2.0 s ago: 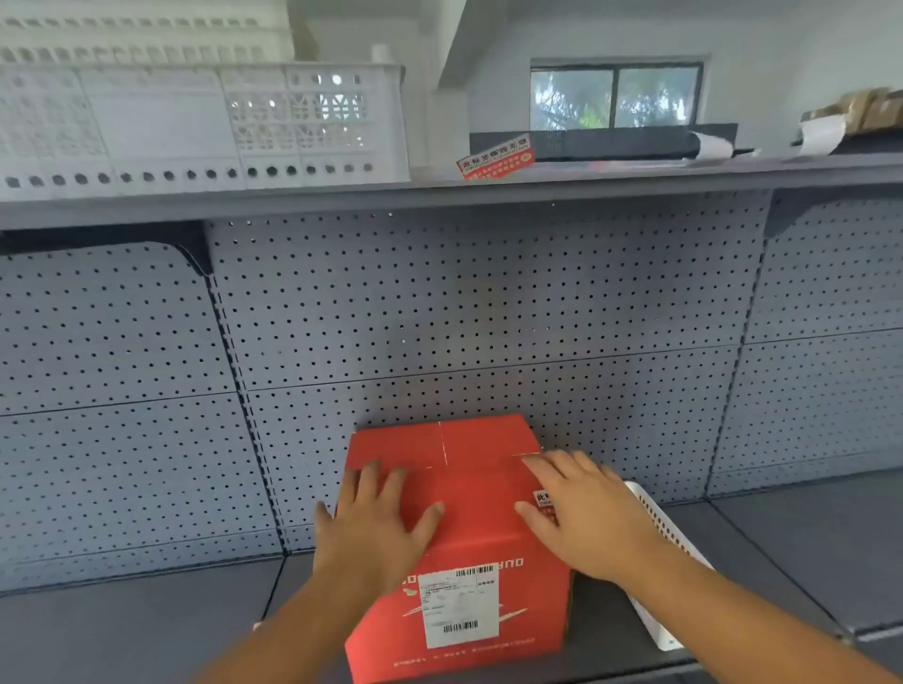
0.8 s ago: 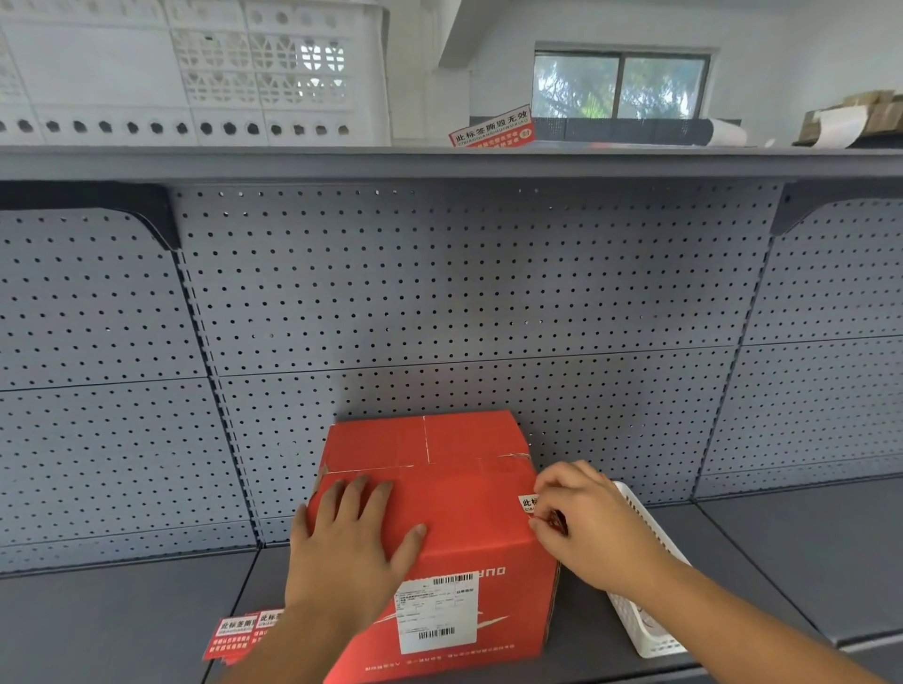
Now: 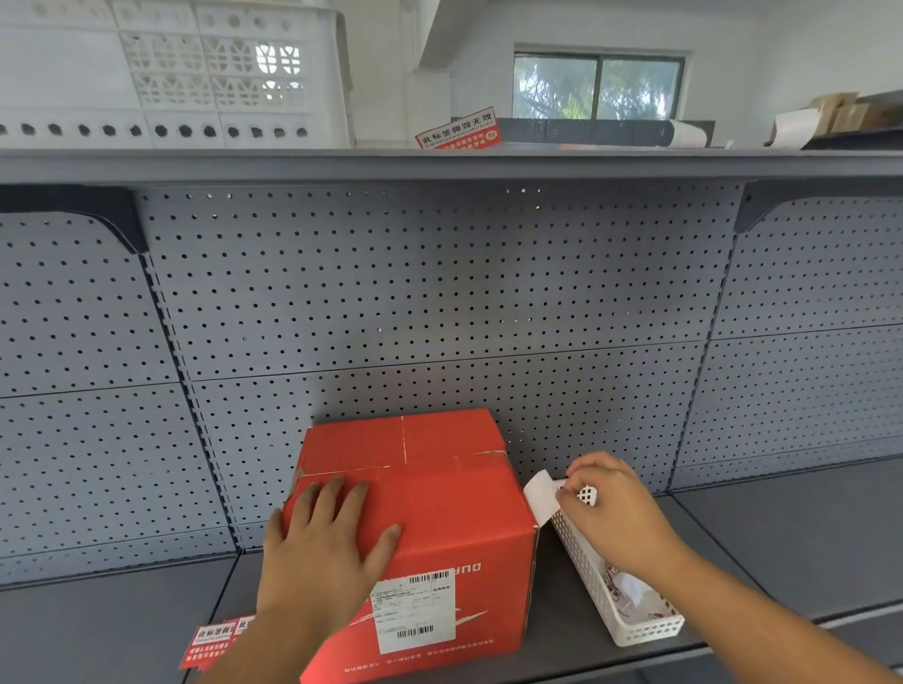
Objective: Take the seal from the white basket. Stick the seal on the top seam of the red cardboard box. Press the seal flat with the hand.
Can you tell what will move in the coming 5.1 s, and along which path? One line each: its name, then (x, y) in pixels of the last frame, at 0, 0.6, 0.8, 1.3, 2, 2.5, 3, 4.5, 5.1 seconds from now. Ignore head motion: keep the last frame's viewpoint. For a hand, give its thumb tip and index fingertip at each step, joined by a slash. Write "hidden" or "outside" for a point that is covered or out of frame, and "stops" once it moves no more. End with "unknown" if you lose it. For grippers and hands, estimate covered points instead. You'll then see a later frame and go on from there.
red and white seal sticker: (542, 498) (555, 508) (558, 511) (568, 480) (474, 454) (424, 427) (417, 424) (404, 457) (405, 459)
left hand: (396, 524)/(366, 489) (395, 526)/(365, 489) (396, 525)/(366, 485) (406, 523)/(393, 486) (452, 445)/(461, 465) (401, 427)/(403, 440) (388, 422)/(393, 434) (386, 455)/(374, 462) (372, 468)/(413, 450)
right hand: (563, 497)/(568, 512) (583, 505)/(587, 522) (589, 506)/(593, 522) (577, 477)/(583, 502) (465, 458)/(471, 466) (437, 428)/(442, 431) (443, 413)/(445, 431) (425, 446)/(438, 456) (424, 458)/(406, 442)

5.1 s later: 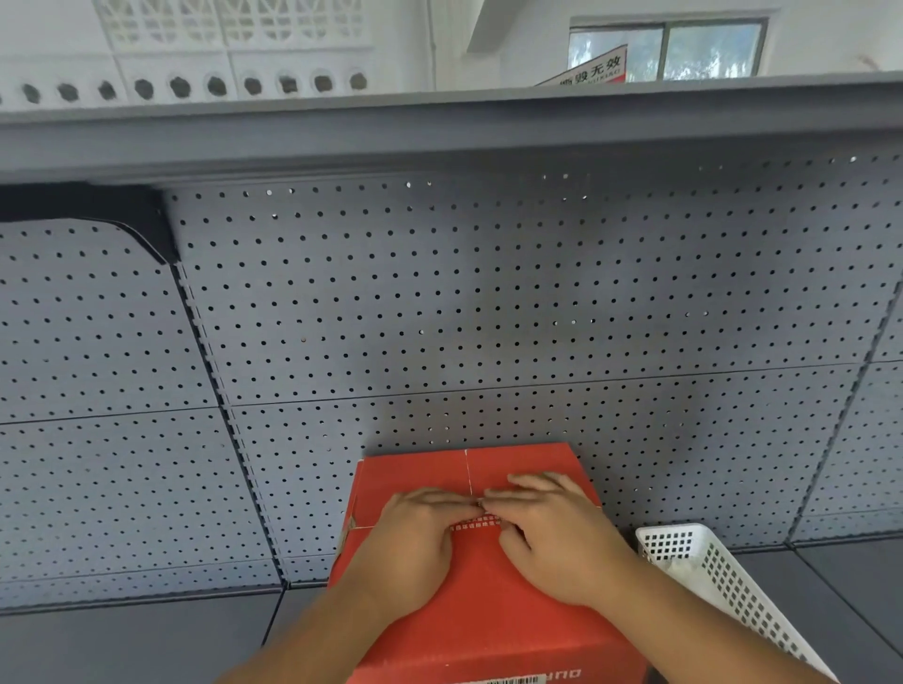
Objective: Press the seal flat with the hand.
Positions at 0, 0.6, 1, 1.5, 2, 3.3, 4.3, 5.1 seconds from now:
left hand: (436, 527)/(485, 503) (424, 535)/(442, 507) (465, 552)/(475, 501) (459, 551)/(467, 503) (464, 589)/(462, 540) (485, 557)/(475, 495) (479, 576)/(451, 542) outside/(419, 675)
right hand: (502, 520)/(477, 492) (509, 523)/(503, 480) (492, 544)/(477, 498) (500, 552)/(496, 498) (511, 569)/(507, 505) (491, 557)/(487, 498) (530, 601)/(526, 540) outside/(550, 648)

